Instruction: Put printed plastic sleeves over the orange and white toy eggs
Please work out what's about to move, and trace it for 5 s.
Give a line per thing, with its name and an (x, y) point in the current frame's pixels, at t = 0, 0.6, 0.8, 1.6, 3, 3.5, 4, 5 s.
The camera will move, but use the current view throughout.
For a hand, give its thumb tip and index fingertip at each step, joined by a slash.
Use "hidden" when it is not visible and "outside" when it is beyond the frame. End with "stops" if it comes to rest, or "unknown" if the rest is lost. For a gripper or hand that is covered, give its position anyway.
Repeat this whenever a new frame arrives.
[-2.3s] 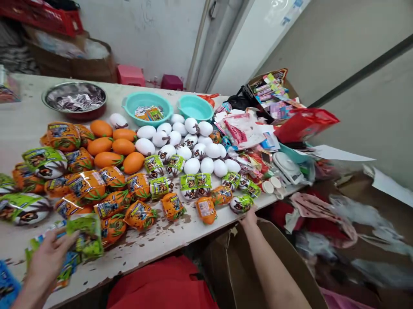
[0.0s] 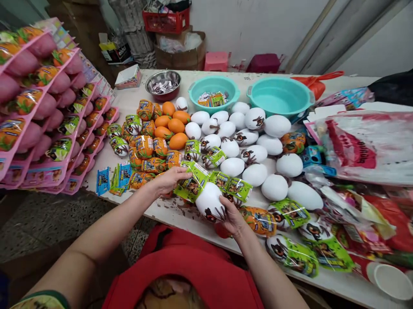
green printed sleeve: (192, 182) (182, 207) (189, 199) (195, 233) (165, 151) (160, 149) stops
white toy egg: (210, 202) (191, 220) (193, 220) (196, 224) (165, 159) (160, 155) stops
left hand: (195, 176)/(197, 178) (187, 197)/(188, 197) (179, 197)/(182, 191) (187, 248)/(200, 224) (130, 193)/(137, 194) (113, 172)/(112, 175) (116, 171)/(116, 171) unknown
right hand: (220, 196)/(211, 195) (198, 217)/(190, 207) (203, 218)/(192, 212) (197, 251)/(197, 226) (162, 154)/(169, 157) (156, 152)/(167, 153) (146, 160)/(161, 154) (109, 168)/(117, 169)

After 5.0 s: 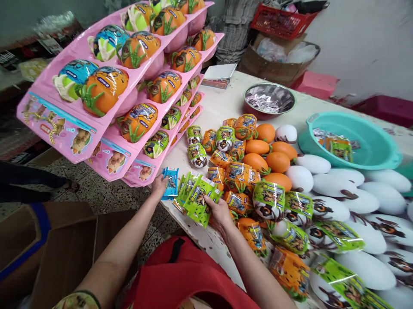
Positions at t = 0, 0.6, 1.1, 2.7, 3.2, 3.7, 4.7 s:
green printed sleeve: (201, 200) (184, 187) (209, 194) (255, 212) (279, 201) (257, 213) (246, 238)
white toy egg: (395, 264) (395, 264) (395, 264) hidden (347, 277) (317, 273) (264, 275)
right hand: (204, 195)/(204, 194) (191, 180)/(194, 182) (227, 197)/(227, 205) unknown

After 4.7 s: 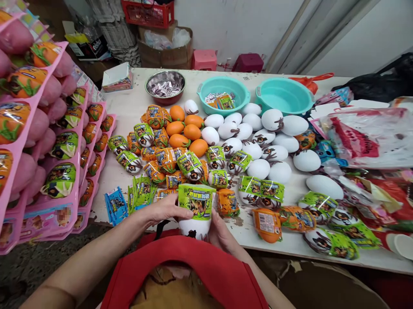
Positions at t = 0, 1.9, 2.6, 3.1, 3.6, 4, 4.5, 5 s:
green printed sleeve: (196, 203) hidden (303, 183) stops
white toy egg: (195, 222) hidden (299, 189) stops
green printed sleeve: hidden (143, 188) (202, 200) (203, 182) (203, 180) (212, 182) (200, 187) (197, 193)
white toy egg: (325, 187) (325, 187) (325, 187) (325, 181) (373, 180) (242, 192) (221, 199) (209, 204)
left hand: (193, 215)/(200, 200) (133, 190)/(133, 197) (213, 191)/(213, 193) (211, 173)/(206, 168) (210, 171)/(205, 170) (228, 166)/(225, 173) (207, 175)/(209, 176) (212, 176)/(210, 181)
right hand: (207, 212)/(198, 201) (209, 190)/(214, 180) (211, 195)/(213, 200) (325, 186)/(337, 177) (345, 180)/(394, 177) (253, 191)/(243, 184) (228, 201)/(218, 191) (217, 199)/(207, 186)

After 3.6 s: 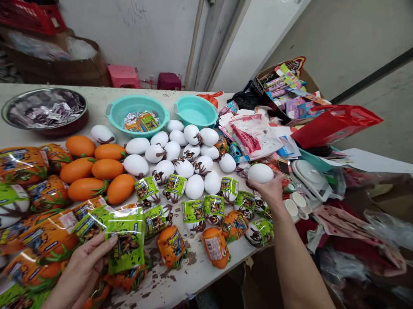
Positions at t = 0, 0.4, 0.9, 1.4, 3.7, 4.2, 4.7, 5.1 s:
green printed sleeve: (125, 240) (148, 226) (136, 237) (136, 248) hidden hidden (240, 182) (240, 182)
white toy egg: (261, 174) (170, 244) (144, 273) (125, 298) hidden hidden hidden (237, 188)
left hand: (118, 240)/(118, 232) (124, 241)/(128, 246) (91, 273)/(108, 259) (93, 280)/(104, 275) outside outside outside (57, 308)/outside
right hand: (247, 180)/(268, 169) (175, 247)/(169, 232) (142, 290)/(138, 262) (121, 301)/(119, 266) unknown

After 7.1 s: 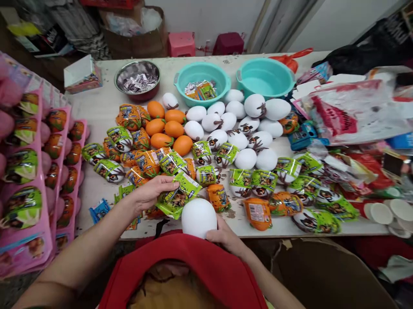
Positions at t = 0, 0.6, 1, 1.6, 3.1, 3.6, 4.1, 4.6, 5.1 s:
green printed sleeve: (179, 195) (188, 194) (187, 203) (191, 212) hidden hidden hidden (291, 144) (291, 144)
white toy egg: (199, 220) (194, 213) (190, 220) (192, 225) hidden hidden hidden (288, 151) (288, 151)
green printed sleeve: hidden hidden hidden hidden hidden (127, 202) (116, 208) (151, 201) (184, 197)
left hand: (182, 184)/(187, 186) (179, 185)/(184, 182) (180, 220)/(189, 202) (182, 233)/(190, 205) (122, 185)/(123, 185) (122, 201)/(122, 204) (109, 206)/(111, 206) (145, 203)/(144, 210) (174, 188)/(171, 195)
right hand: (210, 234)/(197, 205) (193, 219)/(186, 195) (184, 230)/(191, 195) (190, 228)/(188, 210) unknown

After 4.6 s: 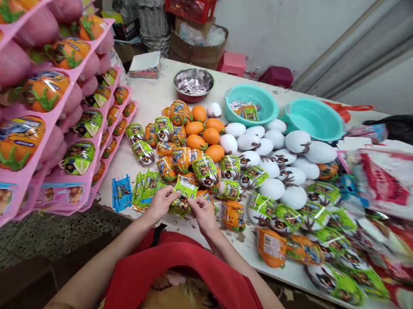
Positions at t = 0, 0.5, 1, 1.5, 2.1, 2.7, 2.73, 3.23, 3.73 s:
green printed sleeve: (184, 193) (215, 202) (229, 180) (229, 187) (230, 199) (217, 197) (217, 197) (223, 205) (231, 205)
white toy egg: (294, 197) (294, 197) (297, 197) (316, 198) (232, 219) (217, 216) (217, 216) (217, 221) (223, 224)
left hand: (181, 193)/(175, 200) (211, 190)/(204, 196) (229, 177)/(224, 181) (228, 180)/(227, 177) (237, 192)/(236, 192) (231, 193)/(225, 198) (230, 192)/(225, 198) (238, 207)/(226, 209) (229, 192)/(225, 185)
right hand: (188, 200)/(191, 208) (223, 204)/(227, 212) (297, 188)/(305, 188) (320, 200)/(328, 197) (254, 223)/(244, 214) (231, 221)/(226, 202) (231, 221)/(226, 201) (230, 236)/(227, 200) (237, 232)/(230, 208)

